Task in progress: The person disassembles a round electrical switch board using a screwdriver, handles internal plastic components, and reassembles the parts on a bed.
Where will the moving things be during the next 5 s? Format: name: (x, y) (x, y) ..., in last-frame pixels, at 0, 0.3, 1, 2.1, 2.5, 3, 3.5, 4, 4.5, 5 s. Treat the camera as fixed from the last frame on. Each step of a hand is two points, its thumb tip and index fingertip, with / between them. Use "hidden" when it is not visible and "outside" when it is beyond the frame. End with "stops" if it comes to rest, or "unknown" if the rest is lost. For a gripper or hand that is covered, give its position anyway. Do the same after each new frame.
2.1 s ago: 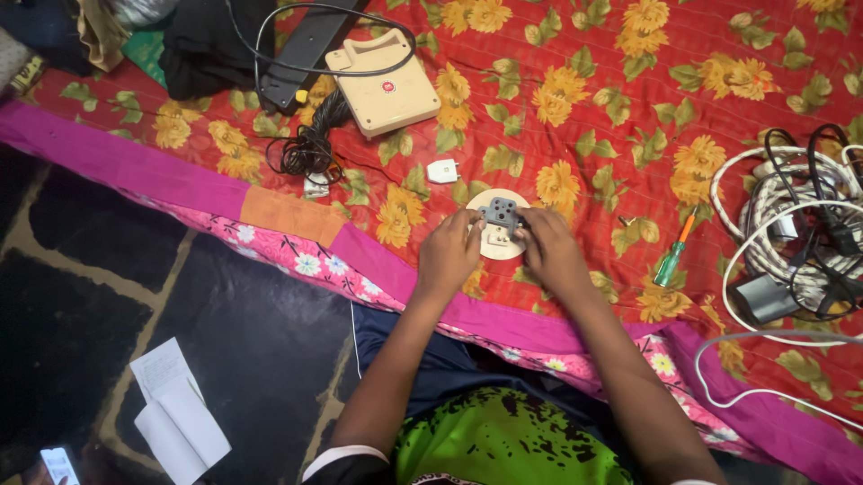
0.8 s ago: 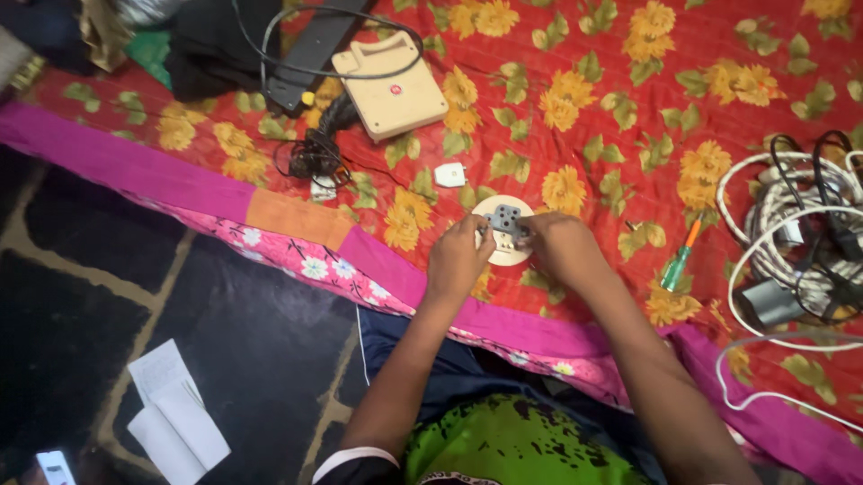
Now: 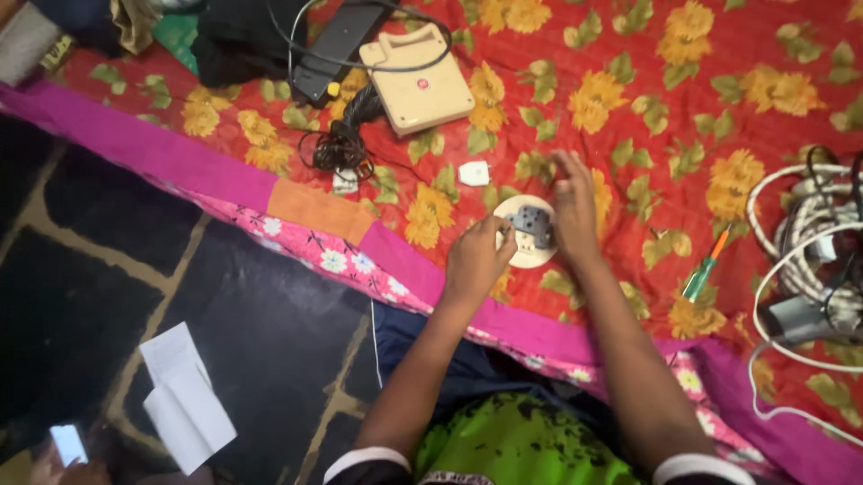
left hand: (512, 233)/(503, 227) (509, 233)/(500, 225) (510, 232)/(500, 225) (491, 236)/(485, 219) (492, 228)/(489, 219) (498, 212)/(475, 219) (532, 176)/(525, 168) (511, 176)/(526, 146) (510, 242)/(484, 208) (540, 256)/(506, 190)
right hand: (563, 181)/(560, 156) (577, 224)/(573, 213) (595, 241)/(599, 238) (542, 247)/(545, 222) (538, 248)/(544, 224) (540, 251)/(542, 228) (595, 261)/(612, 236) (602, 266)/(606, 257) (587, 242)/(592, 241) (593, 242)/(602, 243)

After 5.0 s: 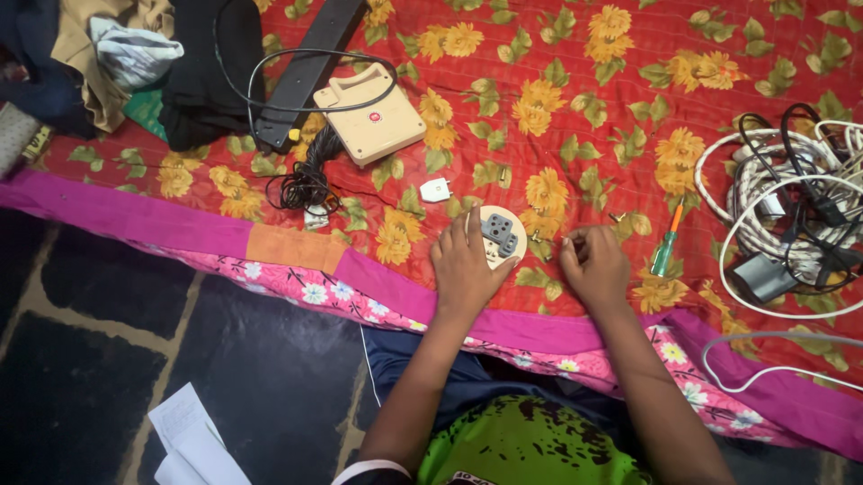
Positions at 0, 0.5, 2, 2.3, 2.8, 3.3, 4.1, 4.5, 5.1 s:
round beige switch board plate: (496, 240) (496, 240) (502, 244) (503, 237) (506, 254) (525, 301) (549, 315) (611, 388) (645, 399)
gray plastic socket block: (500, 232) (501, 233) (461, 165) stops
left hand: (517, 261)/(472, 204) (511, 250)/(490, 202) (511, 256)/(496, 207) (518, 269)/(493, 205) (439, 251)/(520, 218) (446, 292)/(545, 252) (490, 351)/(566, 277) outside/(609, 348) outside/(624, 363)
right hand: (566, 240)/(574, 241) (562, 240)/(572, 241) (563, 241)/(572, 242) (566, 242)/(574, 242) (568, 281)/(576, 271) (568, 314)/(578, 303) (547, 337)/(559, 323) (703, 389)/(729, 365) (742, 389)/(724, 363)

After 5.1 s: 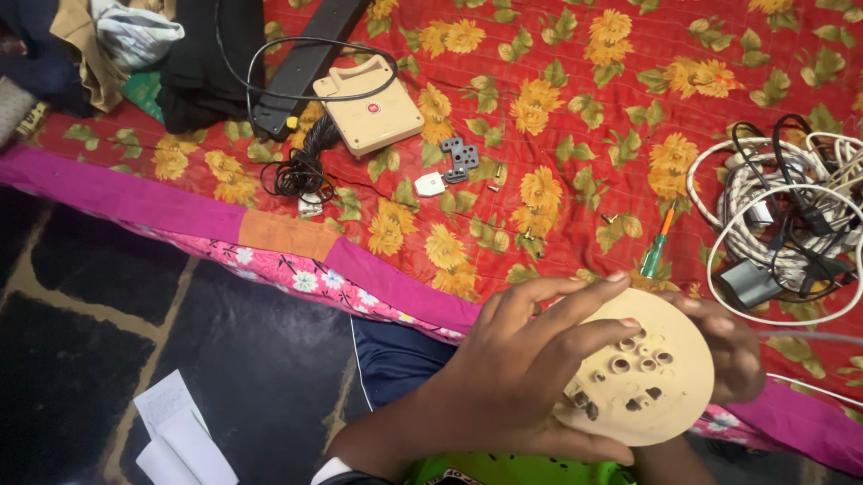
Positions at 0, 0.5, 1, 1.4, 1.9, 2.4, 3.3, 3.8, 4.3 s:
round beige switch board plate: (636, 366) (611, 330) (602, 322) (587, 319) (529, 292) (541, 300) (559, 314) (550, 301) (512, 275)
small metal screw: hidden hidden hidden hidden (577, 297) (578, 303) (591, 311) (655, 326) hidden
left hand: (625, 461)/(617, 328) (615, 412)/(590, 288) (604, 400)/(575, 272) (592, 393)/(567, 286) (446, 294)/(530, 261) (455, 276)/(549, 260) (485, 323)/(560, 283) (573, 374)/(533, 291) (525, 290)/(497, 236)
right hand: (728, 379)/(710, 352) (600, 313)/(561, 286) (591, 298)/(552, 277) (606, 295)/(591, 287) (574, 308)/(596, 300) (579, 316)/(596, 303) (595, 320)/(610, 310) (662, 331)/(662, 335) (556, 269)/(557, 272)

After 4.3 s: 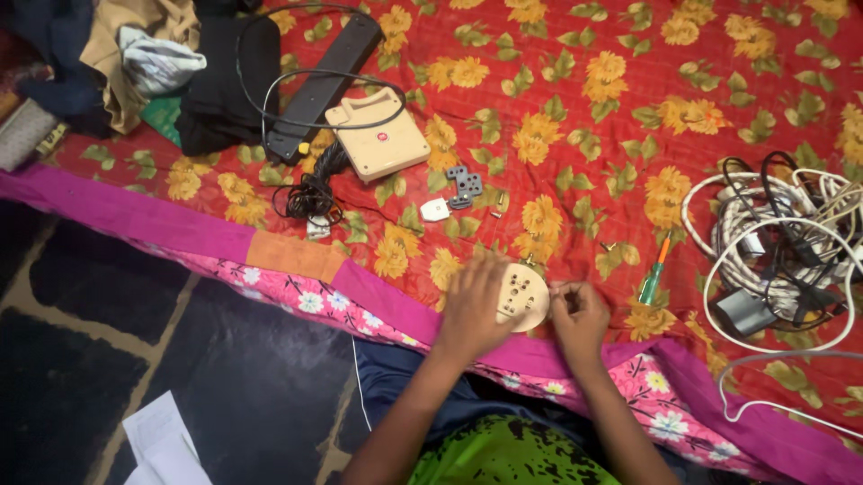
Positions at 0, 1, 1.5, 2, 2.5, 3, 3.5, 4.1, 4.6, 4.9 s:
gray plastic socket block: (465, 186) (509, 276) (524, 288) (519, 282) (516, 285) (526, 274) (529, 273) (530, 287) (531, 287) (517, 280)
left hand: (528, 313)/(501, 259) (492, 261)/(501, 271) (504, 285)/(501, 279) (497, 278)/(496, 271) (496, 282)/(492, 278) (502, 291)/(504, 273) (507, 308)/(509, 278) (489, 305)/(503, 289) (518, 299)/(527, 277) (497, 300)/(495, 276)
right hand: (558, 293)/(559, 295) (564, 295)/(566, 299) (542, 306)/(546, 307) (540, 317)/(543, 317) (541, 321)/(541, 319) (555, 308)/(553, 305) (565, 301)/(562, 300) (561, 315)/(557, 311) (575, 322)/(573, 316) (574, 321)/(570, 318)

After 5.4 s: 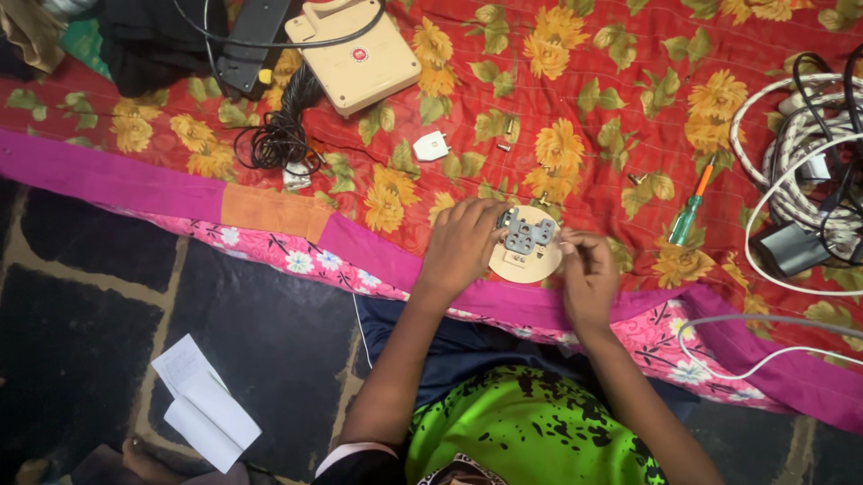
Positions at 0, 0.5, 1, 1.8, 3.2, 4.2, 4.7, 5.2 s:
gray plastic socket block: (526, 234) (526, 238) (529, 233) (532, 229) (533, 231) (530, 218) (535, 219) (523, 234)
left hand: (507, 234)/(505, 204) (512, 238)/(508, 207) (510, 231)/(507, 204) (515, 233)/(511, 205) (556, 275)/(518, 199) (518, 234)/(522, 191) (516, 236)/(523, 195) (501, 247)/(515, 207)
right hand: (568, 246)/(570, 240) (558, 236)/(564, 231) (557, 234)/(563, 229) (559, 234)/(564, 229) (590, 233)/(598, 233) (563, 239)/(565, 233) (562, 258)/(568, 253) (542, 281)/(546, 273)

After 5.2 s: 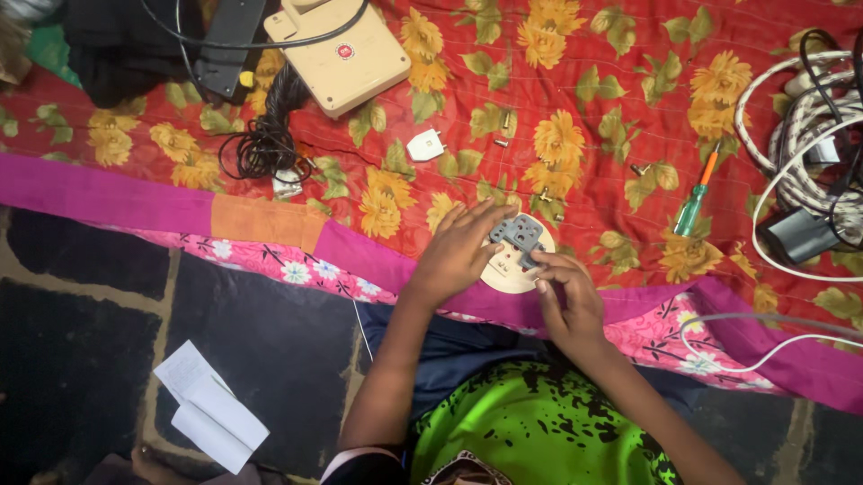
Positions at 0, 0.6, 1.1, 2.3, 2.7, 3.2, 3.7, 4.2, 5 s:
round beige switch board plate: (516, 256) (513, 251) (530, 202) (523, 204) (526, 207) (523, 212) (523, 213) (520, 214) (519, 220)
gray plastic socket block: (519, 234) (521, 238) (528, 195) (519, 198) (522, 200) (529, 202) (528, 203) (524, 204) (524, 211)
left hand: (497, 248)/(510, 207) (525, 287)/(506, 197) (540, 231)/(504, 180) (540, 238)/(496, 181) (545, 238)/(496, 181) (504, 201)/(489, 171) (505, 207)/(493, 181) (516, 209)/(501, 173) (521, 216)/(517, 183)
right hand: (542, 281)/(545, 273) (537, 268)/(540, 259) (553, 206)/(554, 195) (530, 220)/(527, 203) (550, 192)/(547, 187) (556, 209)/(556, 204) stops

